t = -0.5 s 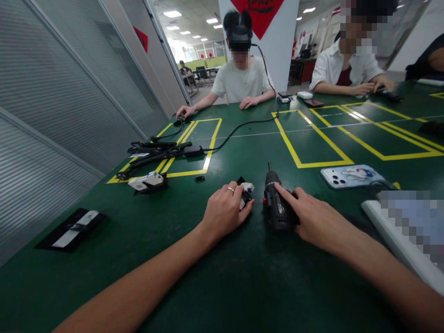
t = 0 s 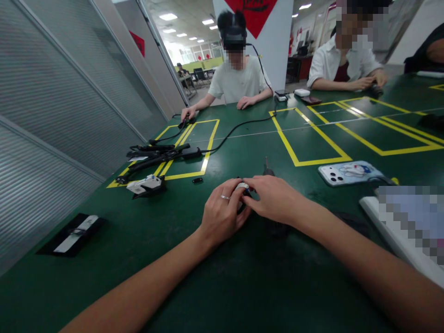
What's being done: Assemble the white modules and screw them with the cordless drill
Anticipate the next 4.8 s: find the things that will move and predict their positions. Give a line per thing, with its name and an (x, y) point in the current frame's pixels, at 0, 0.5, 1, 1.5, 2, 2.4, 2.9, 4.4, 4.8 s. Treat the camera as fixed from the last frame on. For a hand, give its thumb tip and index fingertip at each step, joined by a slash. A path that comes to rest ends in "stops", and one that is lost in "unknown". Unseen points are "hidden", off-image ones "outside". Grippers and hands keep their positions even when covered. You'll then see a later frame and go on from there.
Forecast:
white module with blue switch: (243, 190) (245, 193) (242, 195) (239, 195) (239, 196) (238, 196) (238, 197) (243, 201) (247, 195)
black mounting bracket: (241, 203) (243, 205) (239, 198) (238, 186) (238, 187) (238, 192) (231, 197) (236, 202) (234, 200)
small black clip: hidden (252, 188) (252, 184) (248, 192) (249, 196) (246, 195) (208, 172) (198, 188) (198, 188)
left hand: (247, 204)/(246, 189) (255, 208)/(246, 184) (248, 206)/(242, 185) (242, 201)/(250, 192) (244, 202)/(250, 196) (243, 200)/(249, 196) (206, 178)/(207, 174) (237, 199)/(239, 191) (232, 196)/(236, 190)
right hand: (247, 198)/(246, 188) (253, 186)/(244, 177) (255, 187)/(248, 172) (252, 199)/(241, 177) (258, 205)/(239, 180) (257, 198)/(241, 186) (253, 196)/(244, 178) (242, 214)/(246, 176) (245, 207)/(251, 172)

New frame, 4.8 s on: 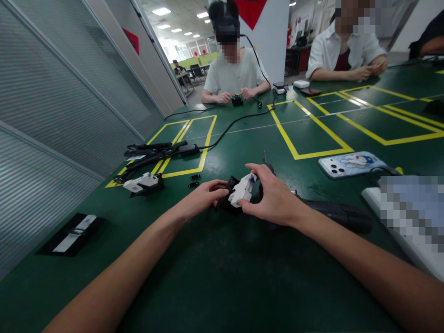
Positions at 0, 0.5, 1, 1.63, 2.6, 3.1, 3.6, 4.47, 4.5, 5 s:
white module with blue switch: (243, 190) (245, 179) (245, 181) (266, 183) (151, 209) (151, 210) (161, 204) (179, 195) (179, 195) (177, 199)
black mounting bracket: (231, 195) (215, 197) (161, 214) (164, 217) (153, 221) hidden hidden (180, 187) (180, 187) (173, 191)
left hand: (228, 192)/(233, 185) (209, 200)/(220, 180) (152, 213)/(172, 202) (158, 217)/(173, 209) (158, 215)/(164, 214) unknown
right hand: (242, 202)/(247, 166) (249, 182)/(257, 158) (247, 186)/(255, 159) (283, 158)/(264, 177) (163, 216)/(163, 201) (166, 214)/(169, 207) (178, 210)/(175, 200) (179, 198)/(194, 176) (178, 199)/(196, 176) (172, 209)/(187, 183)

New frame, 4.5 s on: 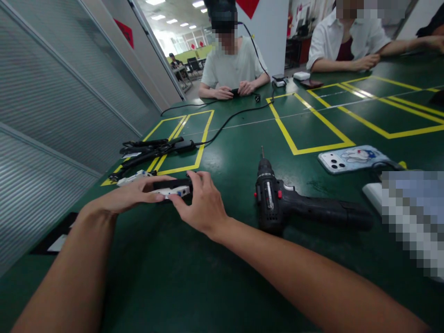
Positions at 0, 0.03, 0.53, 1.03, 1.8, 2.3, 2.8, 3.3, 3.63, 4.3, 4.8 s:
white module with blue switch: (173, 192) (173, 192) (171, 196) (176, 196) (173, 197) (170, 197) (157, 176) (154, 177) (165, 183) (168, 191) (169, 189)
black mounting bracket: (173, 185) (173, 185) (166, 189) (168, 196) (172, 206) (169, 207) (166, 180) (161, 180) (172, 187) (170, 197) (170, 198)
right hand: (173, 195)/(188, 173) (171, 197)/(190, 173) (166, 208)/(180, 181) (172, 198)/(188, 177) (162, 211)/(177, 184) (159, 210)/(174, 183) (172, 200)/(193, 166) (190, 184)/(189, 181) (194, 183)/(191, 185) (172, 183)/(171, 175) (176, 184)/(172, 179)

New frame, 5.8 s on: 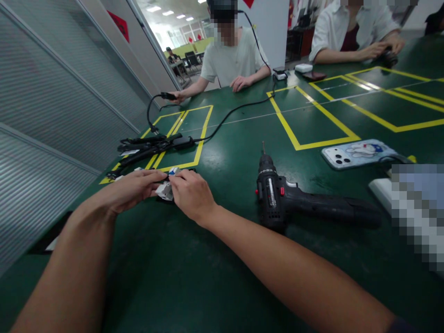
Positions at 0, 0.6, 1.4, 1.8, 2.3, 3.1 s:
white module with blue switch: (166, 187) (168, 187) (170, 186) (159, 175) (235, 216) (228, 216)
black mounting bracket: (170, 198) (170, 198) (176, 189) (174, 175) (236, 221) (238, 220)
small black clip: (168, 178) (169, 178) hidden hidden (235, 213) (231, 211)
left hand: (170, 177)/(172, 179) (168, 177)/(172, 178) (168, 182)/(173, 178) (163, 172)/(169, 154) (229, 208)/(238, 186) (231, 206)/(243, 194)
right hand: (172, 184)/(170, 182) (176, 183)/(171, 175) (173, 181)/(191, 174) (165, 174)/(185, 151) (241, 209)/(230, 181) (231, 242)/(231, 183)

